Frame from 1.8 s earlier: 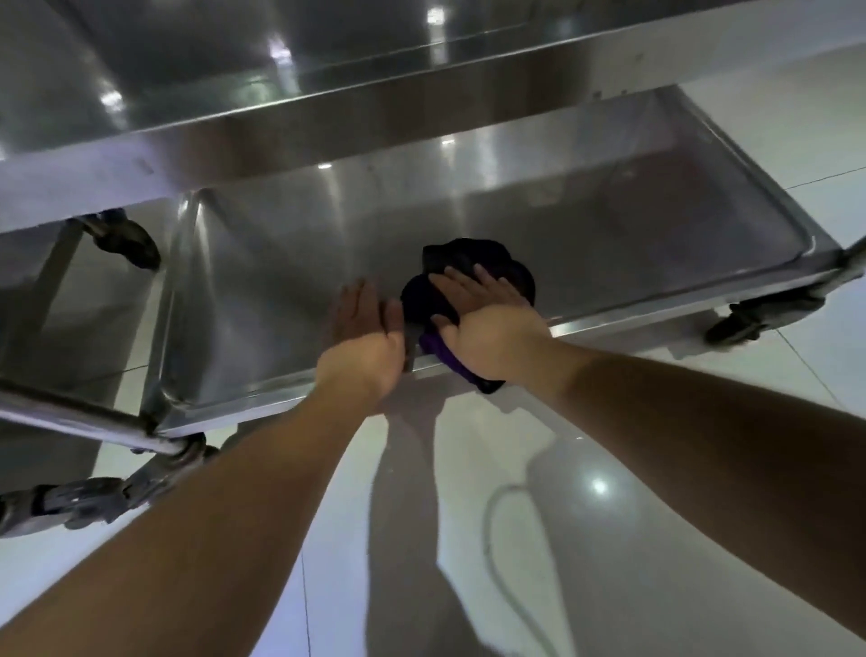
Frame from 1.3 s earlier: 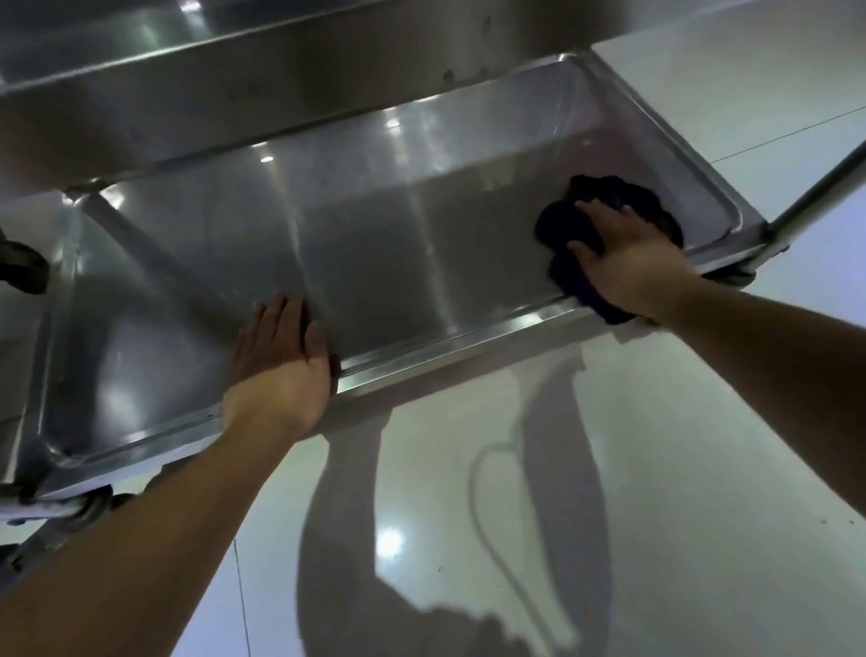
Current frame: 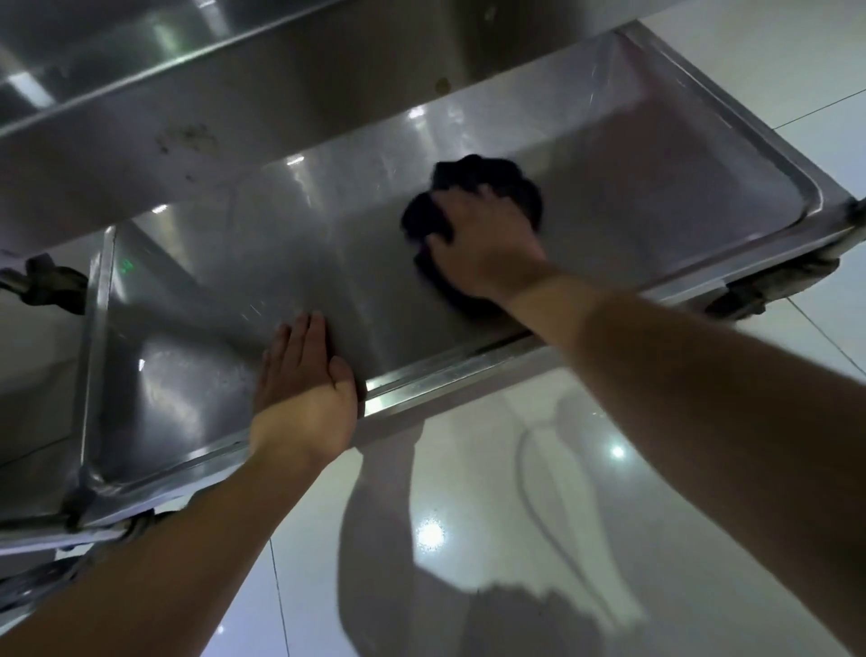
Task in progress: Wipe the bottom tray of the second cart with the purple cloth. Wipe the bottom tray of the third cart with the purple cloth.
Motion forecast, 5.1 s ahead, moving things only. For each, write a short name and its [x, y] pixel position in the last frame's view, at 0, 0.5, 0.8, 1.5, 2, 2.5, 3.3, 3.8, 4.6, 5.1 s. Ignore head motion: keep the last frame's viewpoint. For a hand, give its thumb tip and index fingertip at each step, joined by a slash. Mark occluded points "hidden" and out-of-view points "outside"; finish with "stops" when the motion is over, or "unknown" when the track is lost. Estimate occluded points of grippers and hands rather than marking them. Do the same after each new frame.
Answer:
purple and dark gray cloth: [471, 228] [629, 152] [752, 178] [679, 209] [602, 297] [781, 225] [469, 463] outside hidden hidden
left hand: [333, 360]/[313, 315] [333, 360]/[315, 319] [337, 359]/[313, 320] [339, 356]/[316, 316] [340, 354]/[316, 317] [342, 350]/[317, 316] [312, 379]/[308, 341] outside/[186, 602] unknown
right hand: [440, 238]/[437, 210] [600, 149]/[608, 126] [753, 154]/[793, 133] [648, 210]/[670, 180] [572, 310]/[602, 285] [747, 210]/[806, 199] [433, 419]/[446, 421] outside unknown

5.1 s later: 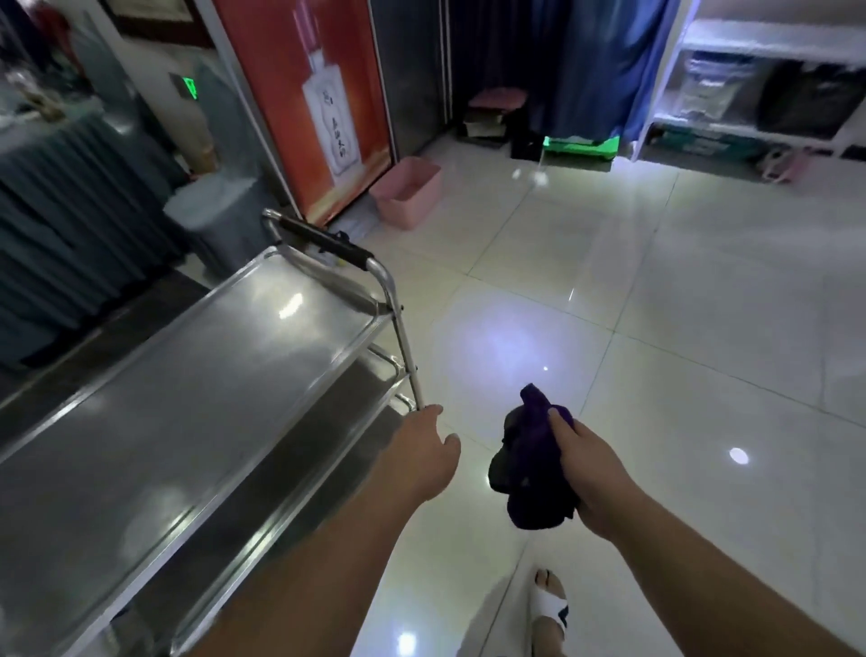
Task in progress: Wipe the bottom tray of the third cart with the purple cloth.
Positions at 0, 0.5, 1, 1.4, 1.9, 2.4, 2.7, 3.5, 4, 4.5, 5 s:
purple and dark gray cloth: [533, 461] [581, 294] [519, 177] [464, 131] [365, 123] [266, 125] [201, 138] [69, 211] [73, 276] [137, 284] [238, 331]
left hand: [448, 437]/[442, 426] [505, 291]/[489, 281] [451, 178]/[442, 176] [409, 143]/[398, 145] [330, 146]/[315, 156] [229, 144]/[217, 156] [174, 162]/[162, 177] [92, 241]/[91, 264] [126, 270]/[148, 287] [195, 258]/[215, 266] [277, 308]/[293, 310]
right hand: [550, 412]/[525, 431] [594, 256]/[571, 278] [526, 145]/[516, 166] [460, 106]/[458, 126] [350, 104]/[353, 124] [245, 110]/[251, 124] [176, 126]/[185, 138] [34, 217]/[49, 222] [58, 286]/[75, 293] [144, 292]/[148, 292] [251, 333]/[253, 332]

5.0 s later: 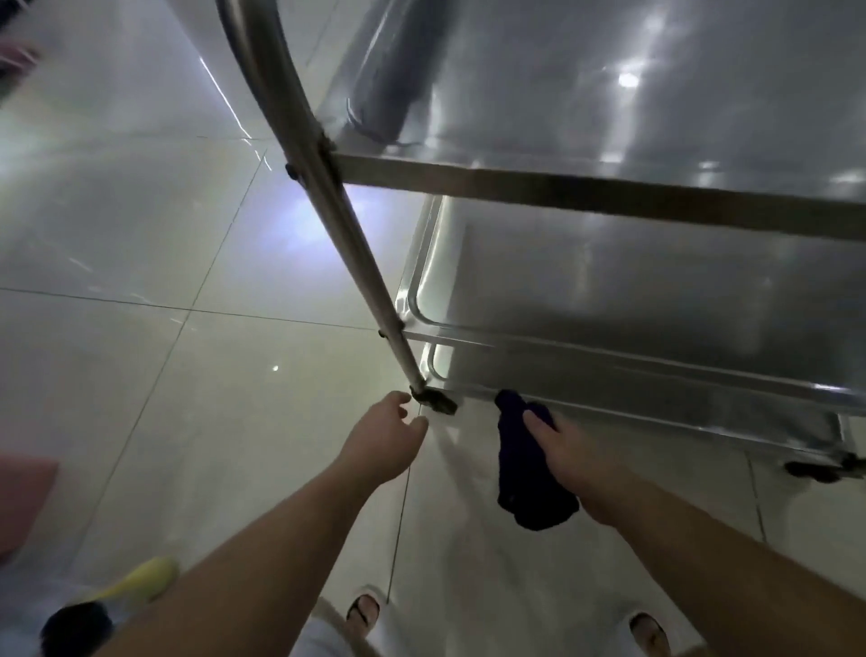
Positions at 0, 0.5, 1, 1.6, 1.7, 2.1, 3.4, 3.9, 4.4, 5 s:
purple and dark gray cloth: [533, 463] [483, 367] [443, 372] [461, 308] [437, 325] [569, 342] [600, 390] [497, 376] [644, 392] [646, 391]
left hand: [422, 413]/[406, 393] [419, 371]/[405, 352] [414, 357]/[407, 355] [418, 359]/[410, 354] [418, 359]/[410, 354] [419, 360]/[412, 357] [421, 361]/[413, 360] [422, 362]/[413, 356] [424, 374]/[407, 379] [553, 398]/[547, 382]
right hand: [524, 409]/[514, 421] [478, 349]/[482, 335] [423, 370]/[415, 353] [440, 302]/[448, 282] [411, 327]/[410, 312] [552, 332]/[568, 317] [573, 382]/[597, 366] [479, 377]/[483, 353] [621, 385]/[637, 365] [622, 384]/[639, 363]

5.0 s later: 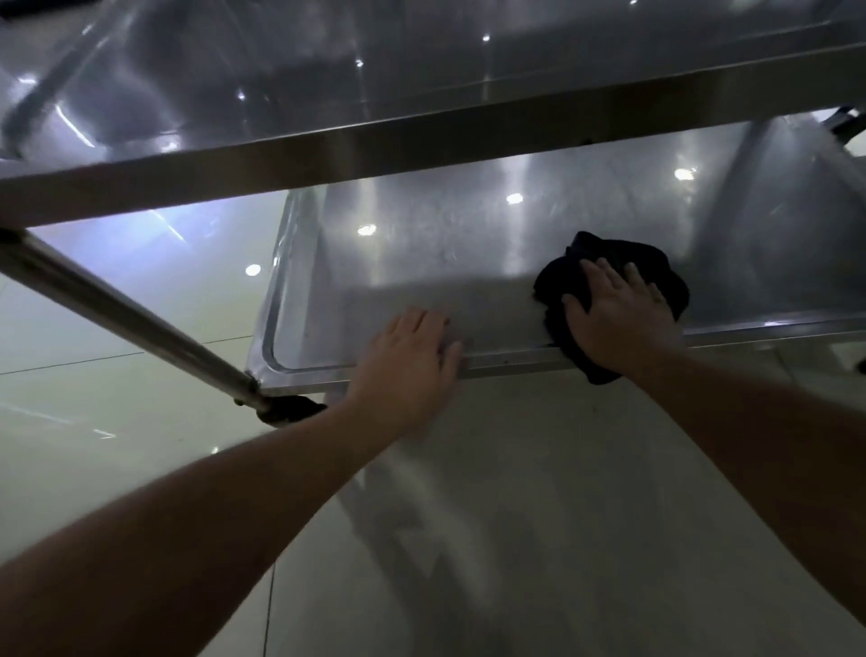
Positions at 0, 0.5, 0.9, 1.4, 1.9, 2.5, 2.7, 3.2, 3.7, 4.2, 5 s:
purple and dark gray cloth: [609, 298] [709, 264] [573, 224] [744, 222] [587, 300] [861, 263] [671, 295] [860, 238] [578, 235] [857, 229] outside
left hand: [454, 344]/[443, 323] [489, 320]/[471, 289] [488, 317]/[472, 286] [486, 320]/[468, 288] [491, 319]/[471, 288] [492, 320]/[474, 289] [487, 321]/[471, 290] [490, 322]/[472, 290] [489, 322]/[470, 290] [490, 321]/[471, 290] [484, 325]/[472, 290]
right hand: [567, 296]/[587, 261] [667, 255]/[696, 227] [541, 223]/[553, 196] [706, 215]/[721, 190] [556, 311]/[553, 269] [798, 254]/[825, 233] [640, 305]/[634, 264] [858, 205]/outside [559, 254]/[545, 224] [832, 209]/[853, 194] [836, 264]/[847, 238]

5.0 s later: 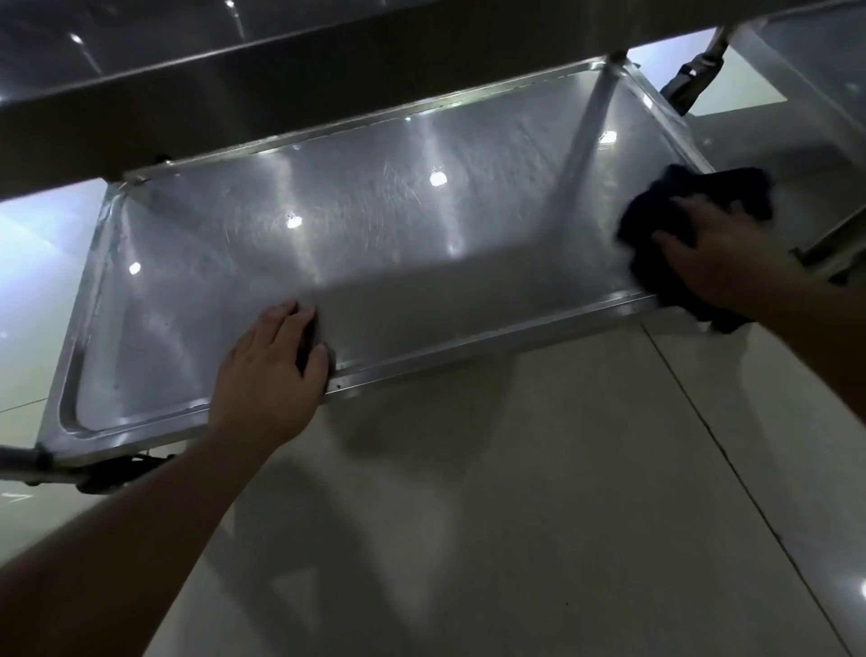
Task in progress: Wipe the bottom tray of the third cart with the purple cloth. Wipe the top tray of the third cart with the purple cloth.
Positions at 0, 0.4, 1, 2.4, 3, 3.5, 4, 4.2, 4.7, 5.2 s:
purple and dark gray cloth: [693, 241] [622, 282] [427, 372] hidden hidden hidden hidden hidden hidden hidden
right hand: [658, 236]/[673, 205] [583, 287]/[610, 256] [391, 339]/[395, 347] unknown

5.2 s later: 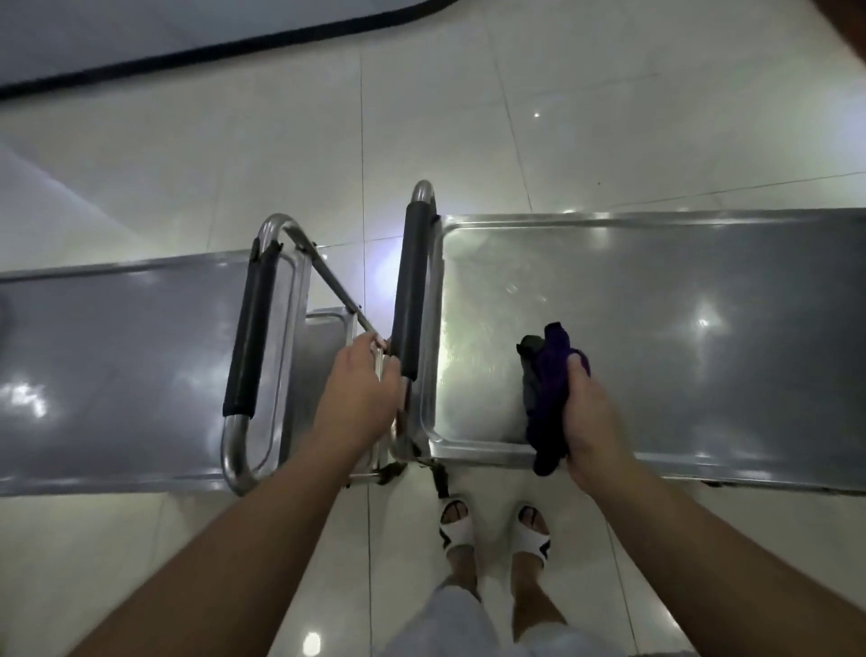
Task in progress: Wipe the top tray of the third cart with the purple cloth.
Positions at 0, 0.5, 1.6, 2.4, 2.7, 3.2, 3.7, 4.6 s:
purple and dark gray cloth: [549, 393] [450, 391] [441, 358] [467, 374] [531, 394] [475, 407] [721, 395] [682, 277]
left hand: [393, 355]/[377, 333] [417, 308]/[394, 276] [419, 318]/[398, 279] stops
right hand: [570, 353]/[541, 358] [415, 427]/[412, 392] [418, 397]/[400, 371] [455, 408]/[447, 372] [517, 421]/[511, 385] [446, 444]/[447, 405] [663, 402]/[699, 367] [633, 279]/[662, 260]

